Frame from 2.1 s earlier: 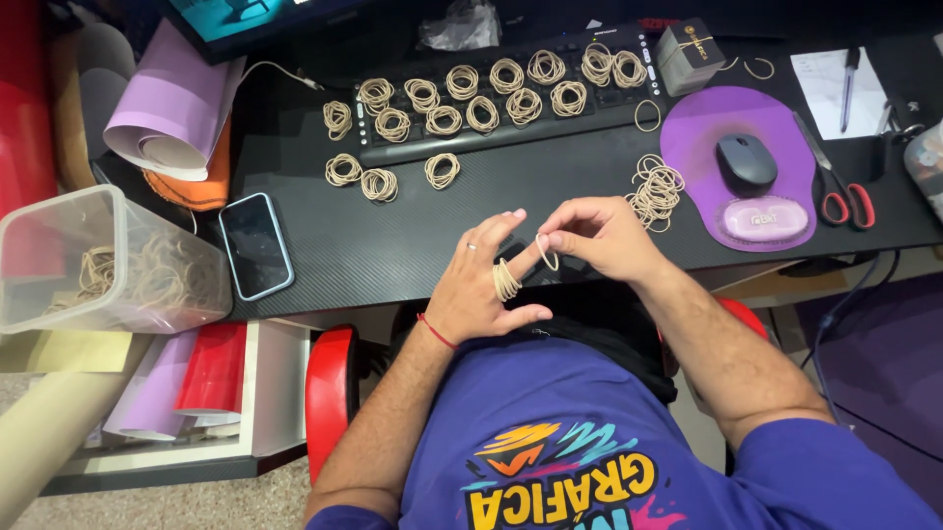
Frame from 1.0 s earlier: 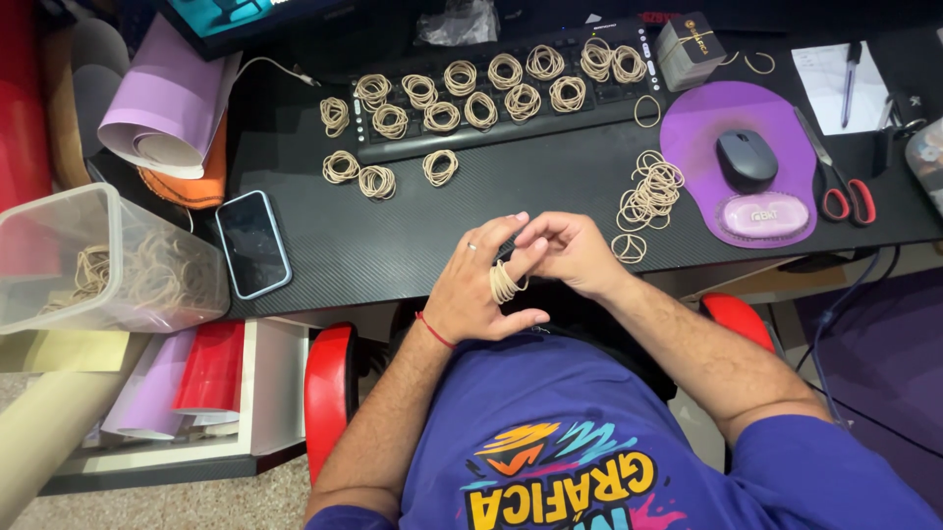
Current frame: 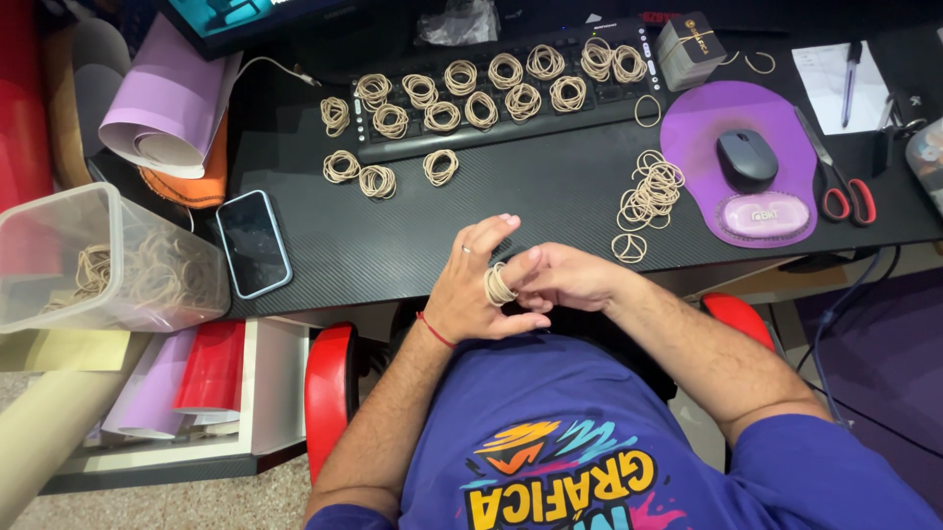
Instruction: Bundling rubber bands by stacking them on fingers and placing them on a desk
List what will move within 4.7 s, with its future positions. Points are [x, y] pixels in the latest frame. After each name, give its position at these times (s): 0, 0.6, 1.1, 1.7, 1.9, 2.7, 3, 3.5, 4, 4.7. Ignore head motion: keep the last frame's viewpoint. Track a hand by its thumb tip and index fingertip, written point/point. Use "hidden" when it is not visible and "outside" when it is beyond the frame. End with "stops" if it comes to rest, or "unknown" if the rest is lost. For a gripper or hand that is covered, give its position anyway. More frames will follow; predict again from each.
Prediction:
bundle of tan rubber bands: [498, 284] [509, 274] [516, 265] [538, 252] [549, 237] [553, 218] [531, 188] [486, 157] stops
left hand: [549, 323]/[544, 255] [549, 305]/[543, 247] [546, 282]/[543, 237] [544, 285]/[541, 260] [542, 280]/[541, 253] [538, 275]/[530, 264] [538, 275]/[529, 264] [538, 275]/[529, 263] [541, 275]/[532, 264] [524, 265]/[524, 253]
right hand: [517, 286]/[519, 293] [528, 270]/[523, 275] [532, 258]/[531, 268] [548, 243]/[542, 252] [559, 233]/[553, 236] [566, 217]/[563, 217] [547, 189]/[547, 194] [497, 156]/[503, 161] [505, 146]/[520, 143] [689, 165]/[686, 156]

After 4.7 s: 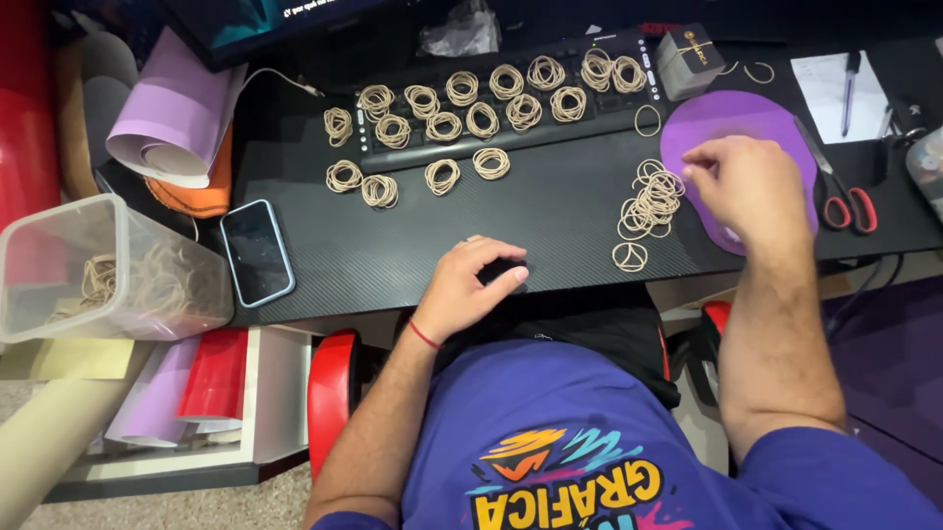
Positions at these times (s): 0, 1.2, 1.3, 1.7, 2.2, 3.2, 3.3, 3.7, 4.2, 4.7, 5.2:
small bundle of tan rubber bands: hidden [621, 183] [612, 190] [557, 244] [503, 290] [490, 286] stops
broken tan rubber band: hidden hidden hidden hidden hidden [647, 181] [665, 171] [713, 168] [735, 82] stops
left hand: [523, 272]/[524, 259] [527, 272]/[526, 256] [527, 272]/[526, 256] [538, 294]/[537, 245] [544, 314]/[542, 257] [544, 303]/[534, 239] stops
right hand: [688, 171]/[684, 162] [631, 187]/[627, 171] [622, 192]/[619, 176] [549, 240]/[540, 225] [509, 287]/[498, 265] [648, 185]/[645, 174] [666, 179]/[662, 162] [719, 165]/[726, 155] [650, 189]/[648, 178] [617, 223]/[617, 213] [605, 206]/[600, 194]

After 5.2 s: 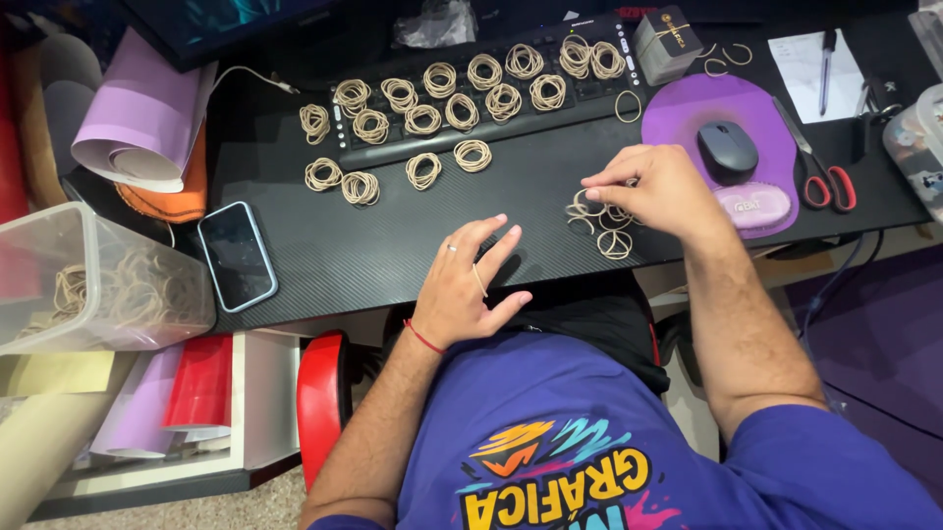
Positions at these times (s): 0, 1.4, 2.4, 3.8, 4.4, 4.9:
right hand: [589, 195]/[584, 183] [531, 224]/[527, 214] [531, 230]/[536, 229] [585, 219]/[585, 206] [725, 108]/[759, 49] [628, 187]/[635, 183]

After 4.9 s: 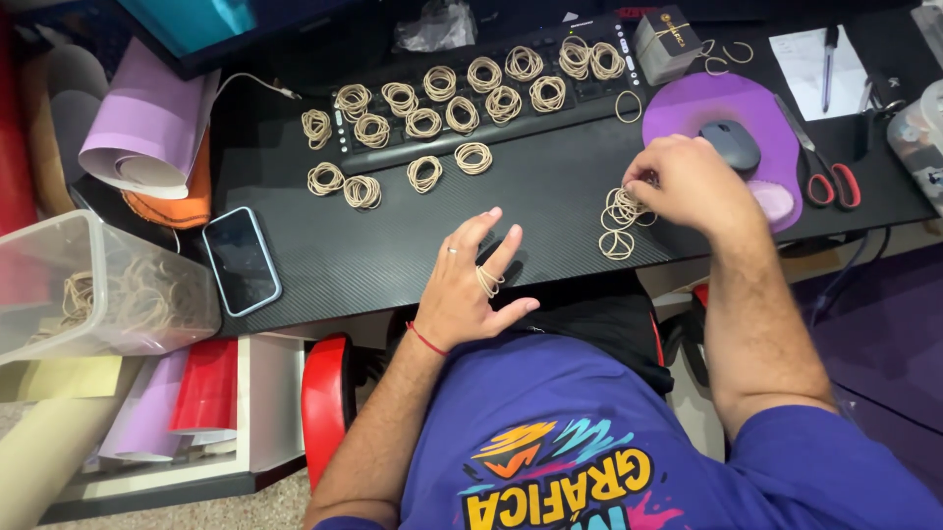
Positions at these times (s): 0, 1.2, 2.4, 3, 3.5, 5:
tan rubber band: [637, 188] [551, 230] [499, 275] [495, 278] hidden hidden
right hand: [629, 187]/[636, 183] [556, 225]/[554, 216] [507, 262]/[500, 249] [505, 271]/[494, 255] [502, 278]/[488, 260] [596, 222]/[600, 216]

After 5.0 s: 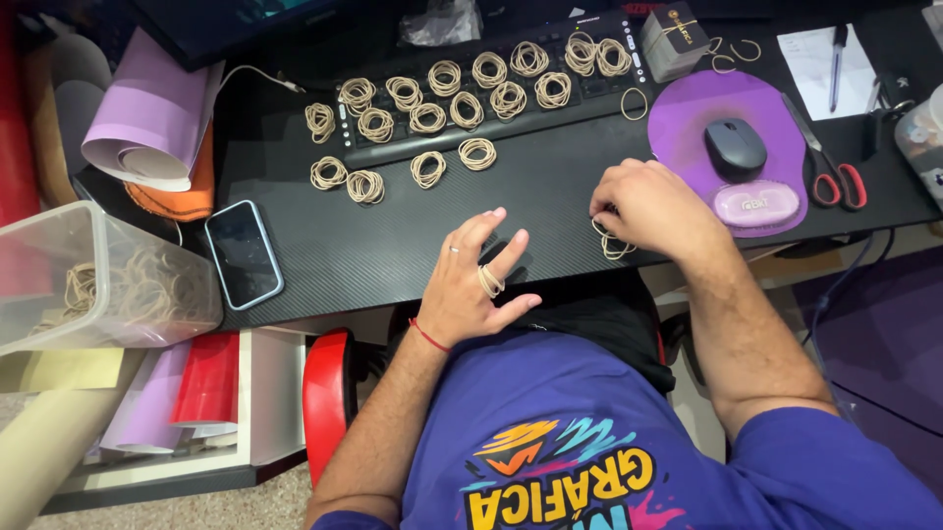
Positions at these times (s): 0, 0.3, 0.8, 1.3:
tan rubber band: [601, 222] [591, 200] [541, 212] [543, 209]
right hand: [600, 220]/[604, 214] [590, 189]/[595, 186] [564, 204]/[556, 192] [563, 198]/[557, 188]

